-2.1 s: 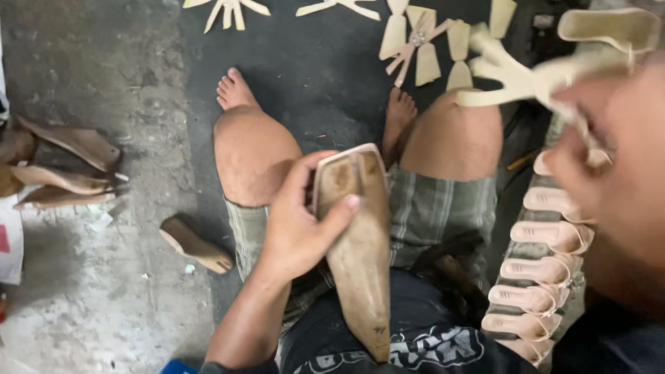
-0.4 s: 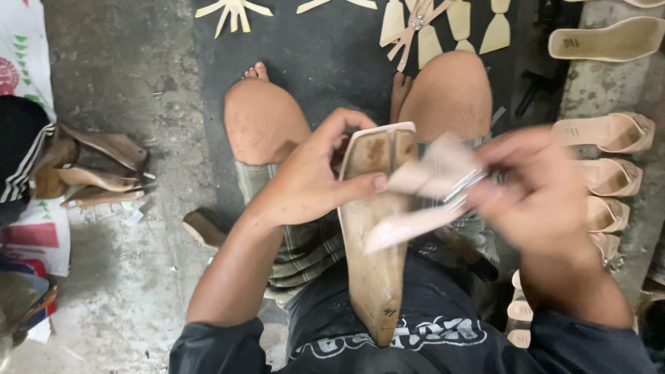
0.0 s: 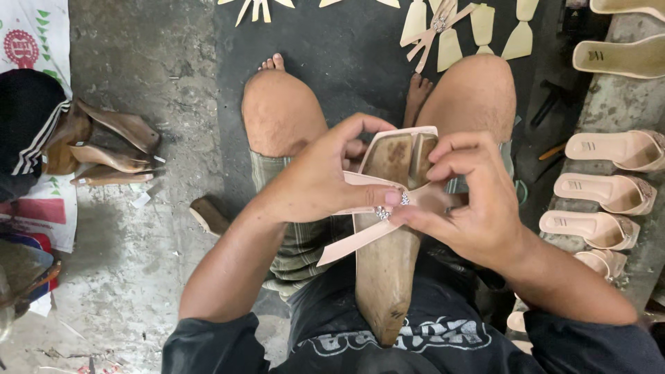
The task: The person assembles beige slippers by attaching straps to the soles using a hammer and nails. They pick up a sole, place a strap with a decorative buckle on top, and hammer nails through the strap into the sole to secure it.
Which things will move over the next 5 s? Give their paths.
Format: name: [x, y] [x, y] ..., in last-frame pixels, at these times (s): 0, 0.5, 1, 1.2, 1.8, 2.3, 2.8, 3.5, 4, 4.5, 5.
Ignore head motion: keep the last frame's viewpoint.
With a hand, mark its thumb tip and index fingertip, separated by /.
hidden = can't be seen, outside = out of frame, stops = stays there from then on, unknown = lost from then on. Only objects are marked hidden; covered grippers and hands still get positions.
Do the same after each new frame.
wooden shoe last: [390, 239] [393, 245] [378, 253] [374, 253] [394, 260] [434, 261] [441, 268] [462, 254] [469, 258] [479, 285] [468, 270]
beige slipper sole: [387, 223] [392, 228] [379, 232] [375, 235] [396, 239] [422, 241] [423, 243] [441, 225] [449, 229] [470, 244] [449, 229]
beige strap with jeweled buckle: [393, 206] [398, 221] [369, 251] [363, 252] [388, 255] [433, 255] [442, 270] [494, 214] [495, 218] [522, 253] [488, 243]
left hand: [397, 199]/[395, 133] [393, 230]/[400, 142] [361, 259]/[368, 164] [354, 260]/[362, 167] [384, 264]/[393, 164] [383, 214]/[375, 213] [401, 216]/[443, 191] [389, 234]/[394, 244] [408, 242]/[411, 249] [423, 269]/[418, 263] [397, 236]/[392, 230]
right hand: [400, 212]/[441, 168] [448, 202]/[454, 204] [434, 213]/[431, 205] [429, 209]/[423, 202] [447, 219]/[415, 206] [480, 248]/[472, 183] [486, 252]/[475, 189] [522, 203]/[503, 162] [530, 204]/[512, 164] [559, 232]/[516, 181] [534, 219]/[503, 174]

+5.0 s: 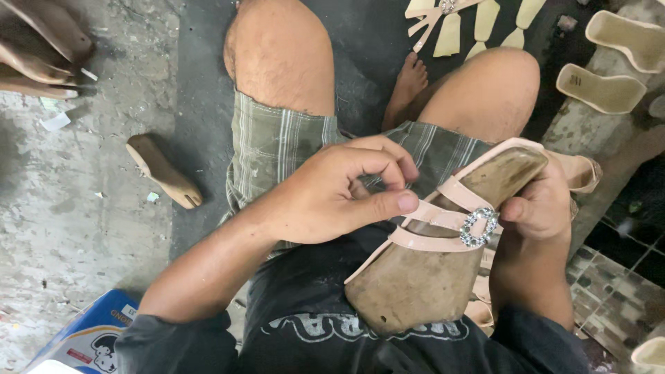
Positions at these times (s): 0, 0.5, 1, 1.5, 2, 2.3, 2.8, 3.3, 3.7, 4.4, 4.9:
wooden shoe last: [442, 249] [450, 268] [384, 196] [332, 211] [350, 210] [346, 210] [386, 224] [412, 107] [386, 75] [388, 72] [404, 65]
beige slipper sole: [431, 208] [455, 237] [395, 176] [366, 195] [378, 194] [374, 197] [435, 231] [438, 134] [390, 101] [393, 101] [407, 96]
beige strap with jeweled buckle: [476, 226] [488, 273] [383, 172] [323, 199] [344, 203] [339, 200] [397, 221] [469, 110] [407, 83] [414, 84] [427, 81]
hammer with wooden handle: hidden hidden hidden hidden hidden hidden hidden [435, 231] [440, 229] [550, 197] [482, 176]
left hand: [399, 206]/[389, 200] [443, 249]/[451, 215] [391, 206]/[386, 148] [305, 220]/[342, 150] [331, 243]/[348, 148] [327, 231]/[342, 150] [360, 215]/[379, 164] [363, 161]/[325, 79] [349, 82]/[306, 25] [345, 76]/[317, 41] [358, 65]/[337, 36]
right hand: [517, 210]/[491, 164] [533, 235]/[509, 182] [476, 166]/[470, 143] [392, 222]/[384, 220] [412, 183]/[393, 173] [413, 201]/[409, 197] [443, 261]/[416, 175] [444, 199]/[430, 166] [434, 257]/[448, 227] [503, 198]/[525, 173] [460, 196]/[478, 170]

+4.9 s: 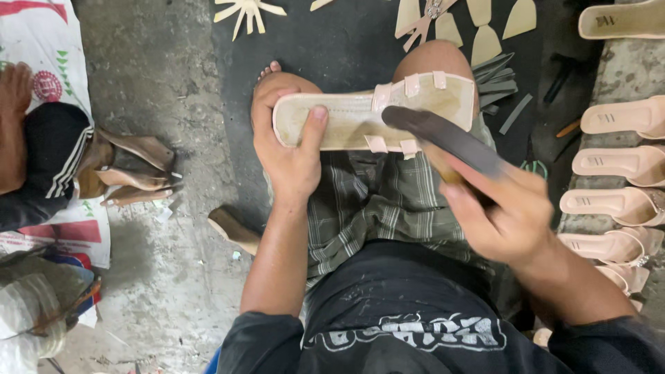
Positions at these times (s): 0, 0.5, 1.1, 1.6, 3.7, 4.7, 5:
wooden shoe last: [359, 93] [363, 110] [369, 108] [353, 108] [323, 134] [361, 108] [363, 109]
beige slipper sole: [372, 116] [371, 114] [370, 115] [360, 126] [359, 143] [366, 132] [375, 132]
beige strap with jeweled buckle: [384, 98] [381, 95] [369, 98] [351, 105] [300, 150] [385, 120] [371, 121]
hammer with wooden handle: [452, 166] [459, 188] [508, 207] [481, 123] [466, 226] stops
gray metal shank strip: hidden hidden hidden hidden [509, 135] [371, 138] [378, 138]
left hand: [319, 109]/[295, 95] [317, 99]/[299, 88] [315, 102]/[295, 89] [304, 119]/[283, 106] [289, 138]/[247, 109] [336, 131]/[304, 113] [318, 131]/[295, 117]
right hand: [451, 189]/[454, 160] [467, 208]/[467, 184] [484, 201]/[486, 174] [483, 156]/[489, 119] [516, 127]/[525, 131] [392, 169]/[370, 133] [450, 171]/[441, 124]

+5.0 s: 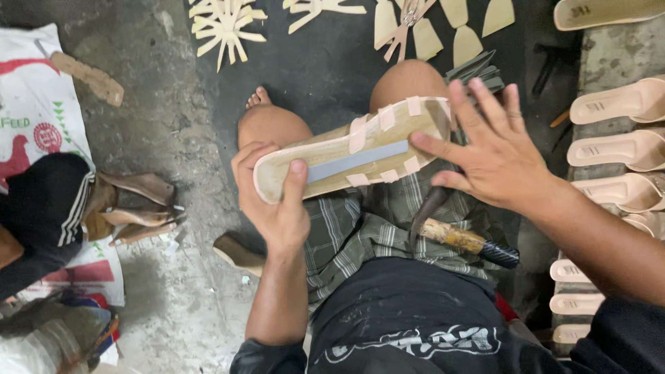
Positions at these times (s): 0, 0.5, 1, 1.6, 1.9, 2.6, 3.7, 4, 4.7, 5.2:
wooden shoe last: [338, 135] [338, 183] [359, 172] [379, 172] [383, 167] [382, 164] [360, 146] [378, 184] [389, 237] [356, 205]
beige slipper sole: [353, 156] [299, 184] [151, 220] [588, 35] outside [625, 52] stops
beige strap with jeweled buckle: [359, 133] [355, 171] [168, 218] hidden hidden outside stops
beige slipper sole: [610, 12] [610, 12] [610, 12] [610, 12] [610, 12] [623, 2] [320, 153] [348, 164] [373, 219] [348, 195]
left hand: [296, 162]/[272, 151] [230, 212]/[291, 128] [43, 302]/[52, 212] [332, 174]/[322, 148] [342, 175]/[340, 156] [342, 172]/[333, 155] [307, 184]/[340, 137] [315, 167]/[366, 146] [350, 183]/[382, 151] [344, 157]/[340, 135]
right hand: [435, 183]/[420, 138] [396, 213]/[391, 163] [409, 194]/[373, 153] [558, 86]/[549, 71] [623, 47]/[621, 36] [596, 4]/outside [402, 201]/[404, 149] [415, 184]/[401, 146] [421, 144]/[416, 127] [479, 225]/[474, 211]

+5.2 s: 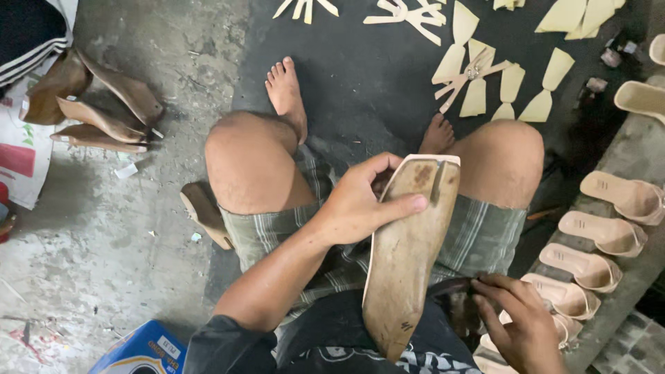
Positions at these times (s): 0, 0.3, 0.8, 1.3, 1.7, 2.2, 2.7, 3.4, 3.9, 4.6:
wooden shoe last: [409, 249] [395, 217] [366, 130] [366, 144] [351, 138] [396, 188] [415, 282] [427, 317] [412, 325] [449, 345]
beige slipper sole: [399, 234] [382, 200] [359, 107] [362, 118] [345, 114] [396, 165] [420, 263] [438, 305] [430, 314] [459, 332]
beige strap with jeweled buckle: hidden hidden outside outside outside outside [451, 225] [433, 298] [399, 319] [436, 317]
left hand: [423, 203]/[417, 174] [407, 172]/[395, 150] [371, 110]/[356, 101] [371, 123]/[357, 114] [356, 120]/[341, 112] [410, 150]/[393, 127] [438, 223]/[446, 185] [433, 305]/[449, 228] [395, 330]/[415, 243] [450, 342]/[477, 239]
right hand: [478, 299]/[478, 286] [498, 100]/[498, 102] [288, 8]/outside [300, 26]/[302, 21] [316, 3]/outside outside [511, 208]/[513, 195] [473, 285]/[497, 247] [459, 278]/[452, 265] [486, 266]/[468, 251]

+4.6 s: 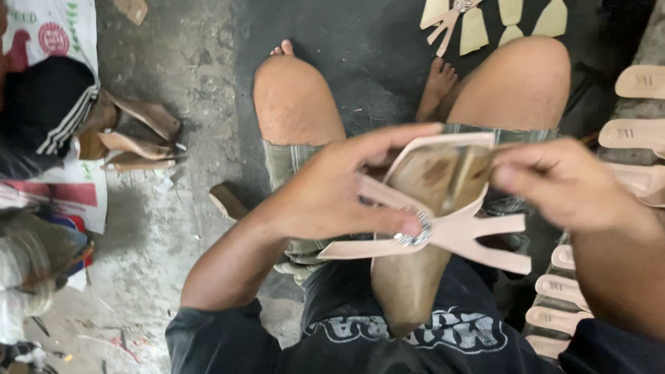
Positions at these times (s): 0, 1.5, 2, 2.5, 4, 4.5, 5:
wooden shoe last: [424, 237] [461, 225] [479, 228] [486, 258] [402, 207] [344, 221] [355, 219]
beige slipper sole: [421, 213] [445, 189] [457, 197] [476, 209] [408, 184] [374, 202] [383, 198]
beige strap with jeweled buckle: [426, 229] [474, 186] [502, 190] [516, 234] [392, 184] [336, 209] [348, 206]
left hand: [420, 231]/[437, 127] [380, 204]/[382, 222] [410, 209]/[420, 213] [434, 249]/[460, 215] [406, 212]/[388, 146] [319, 220]/[342, 155] [342, 225]/[345, 150]
right hand: [488, 179]/[469, 171] [523, 169]/[507, 139] [550, 167]/[526, 136] [570, 216]/[528, 169] [471, 168]/[463, 124] [412, 219]/[404, 222] [398, 196]/[399, 188]

